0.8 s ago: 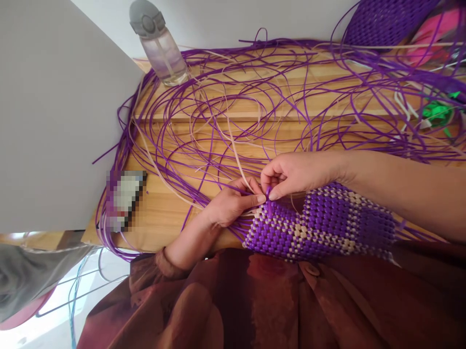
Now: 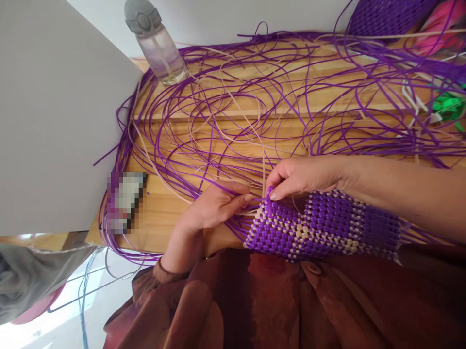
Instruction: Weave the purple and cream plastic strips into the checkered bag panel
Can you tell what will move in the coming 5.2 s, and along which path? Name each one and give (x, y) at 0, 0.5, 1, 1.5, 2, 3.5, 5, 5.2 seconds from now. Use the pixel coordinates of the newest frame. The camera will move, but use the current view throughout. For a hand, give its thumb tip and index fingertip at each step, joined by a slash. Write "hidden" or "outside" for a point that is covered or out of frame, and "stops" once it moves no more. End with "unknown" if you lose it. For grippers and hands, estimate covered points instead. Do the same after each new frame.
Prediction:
purple and cream checkered woven panel: (322, 219) (323, 221) (322, 221) (322, 211) (324, 211) (322, 222) (322, 230) (319, 230)
purple plastic strip: (229, 190) (238, 190) (268, 192) (269, 206) (277, 214) (276, 217) (274, 213) (273, 214)
cream plastic strip: (264, 173) (265, 169) (263, 170) (262, 175) (261, 173) (256, 172) (260, 180) (259, 181)
left hand: (253, 199)/(245, 212) (271, 205)/(263, 195) (274, 203)/(257, 200) (273, 202)/(258, 201) (273, 200)/(258, 201) (277, 203)/(266, 203) (272, 214)/(259, 204) (273, 215)/(260, 204)
right hand: (273, 203)/(269, 203) (273, 200)/(277, 198) (271, 199)/(278, 200) (276, 217)/(272, 213) (283, 229)/(288, 233) (267, 159)/(279, 166) (269, 178)/(258, 174) (271, 187)/(259, 187)

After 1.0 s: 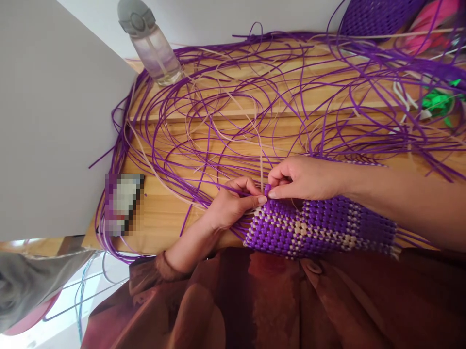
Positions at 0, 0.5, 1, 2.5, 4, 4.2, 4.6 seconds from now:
purple and cream checkered woven panel: (320, 217) (320, 207) (322, 207) (320, 218) (320, 226) (318, 226) (317, 228)
purple plastic strip: (267, 190) (268, 204) (276, 212) (275, 215) (273, 211) (272, 211) hidden
cream plastic strip: (261, 169) (260, 173) (259, 172) (254, 171) (259, 179) (257, 179) (267, 186)
left hand: (273, 200)/(256, 199) (272, 200)/(257, 199) (272, 198)/(257, 199) (275, 200)/(265, 201) (272, 212)/(258, 202) stops
right hand: (270, 198)/(277, 198) (275, 214)/(271, 211) (282, 226)/(287, 230) (265, 157)/(277, 164) (267, 177)/(256, 172) (269, 185)/(257, 185) (277, 182)/(276, 187)

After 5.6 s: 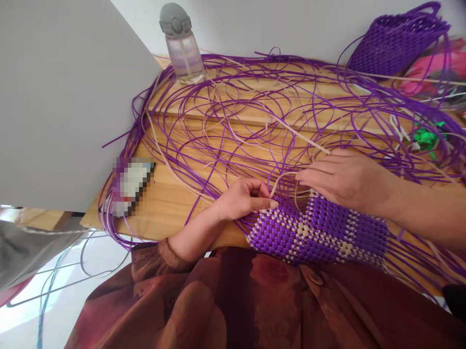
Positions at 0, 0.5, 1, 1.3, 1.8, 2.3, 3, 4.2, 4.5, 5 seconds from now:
purple plastic strip: hidden (265, 175) (261, 176) (261, 177) (261, 181) (260, 185) (266, 192) (281, 184) (280, 191) (281, 190)
cream plastic strip: (284, 174) (277, 178) (273, 192) (275, 211) (288, 233) (285, 232) (291, 242) (290, 248) (291, 248) (290, 251)
left hand: (283, 206)/(267, 203) (284, 208)/(268, 202) (283, 204)/(272, 203) (284, 211)/(269, 203) (284, 209)/(268, 203) (281, 207)/(274, 202) (281, 207)/(273, 201) (281, 205)/(274, 191) (281, 204)/(272, 196) (285, 193)/(270, 201)
right hand: (305, 182)/(298, 182) (289, 184)/(290, 190) (276, 205)/(265, 195) (279, 212)/(260, 188) (279, 180)/(272, 186) (261, 181)/(260, 190) (258, 178)/(270, 179) (283, 188)/(286, 194) (286, 193)/(287, 201) (282, 197)/(285, 203)

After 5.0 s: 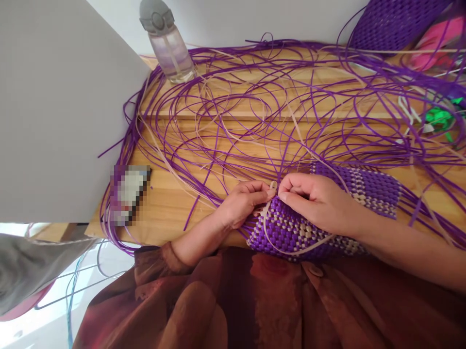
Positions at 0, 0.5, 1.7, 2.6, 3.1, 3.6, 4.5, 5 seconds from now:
purple and cream checkered woven panel: (324, 213) (323, 212) (322, 223) (323, 213) (321, 216) (322, 218) (323, 213) (326, 218)
purple plastic strip: (278, 189) (278, 192) (278, 192) (291, 220) (280, 194) (279, 186) (261, 194) (347, 134)
cream plastic strip: (290, 253) (289, 253) (277, 196) (290, 167) (294, 168) (299, 166) (326, 101) (323, 190)
left hand: (282, 192)/(268, 201) (282, 192)/(269, 198) (281, 190)/(268, 197) (280, 196)/(266, 197) (279, 196)/(266, 196) (281, 198)/(267, 198) (271, 199)/(268, 197) (277, 193)/(266, 197)
right hand: (280, 196)/(284, 202) (281, 197)/(285, 203) (283, 183)/(284, 189) (297, 219)/(289, 221) (285, 198)/(268, 201) (279, 189)/(285, 188) (262, 197)/(267, 203) unknown

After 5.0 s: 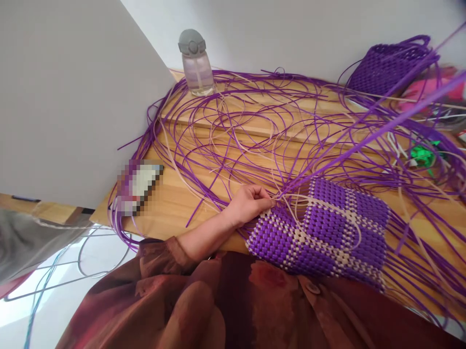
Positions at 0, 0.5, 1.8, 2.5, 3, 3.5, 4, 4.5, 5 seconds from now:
purple and cream checkered woven panel: (322, 229) (318, 226) (317, 223) (316, 225) (322, 218) (324, 216) stops
purple plastic strip: (342, 157) (276, 174) (250, 194) (248, 194) (241, 198) (239, 200) (246, 198) (244, 193) (247, 193)
cream plastic strip: (320, 204) (336, 183) (315, 220) (274, 193) (276, 208) (280, 222) (281, 222) (275, 219) (275, 216)

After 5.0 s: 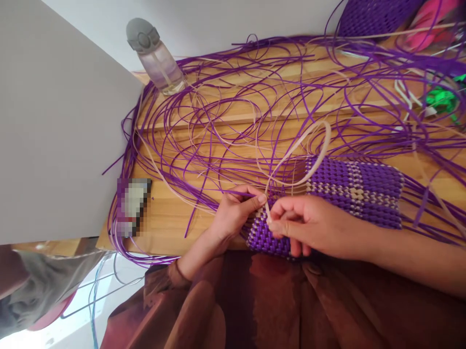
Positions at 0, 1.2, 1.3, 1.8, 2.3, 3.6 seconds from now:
purple and cream checkered woven panel: (324, 202) (319, 215) (319, 215) (314, 214) (304, 206) (307, 214)
cream plastic strip: (269, 211) (272, 169) (272, 173) (271, 165) (269, 172) (269, 172)
left hand: (270, 198)/(261, 202) (262, 189)/(262, 201) (269, 194)/(263, 201) (257, 192)/(257, 204) (267, 206)/(257, 194) (294, 221)/(291, 207)
right hand: (266, 225)/(272, 225) (264, 142)/(262, 156) (258, 158)/(260, 174) (269, 135)/(272, 159) (315, 242)/(318, 242) (283, 197)/(279, 187)

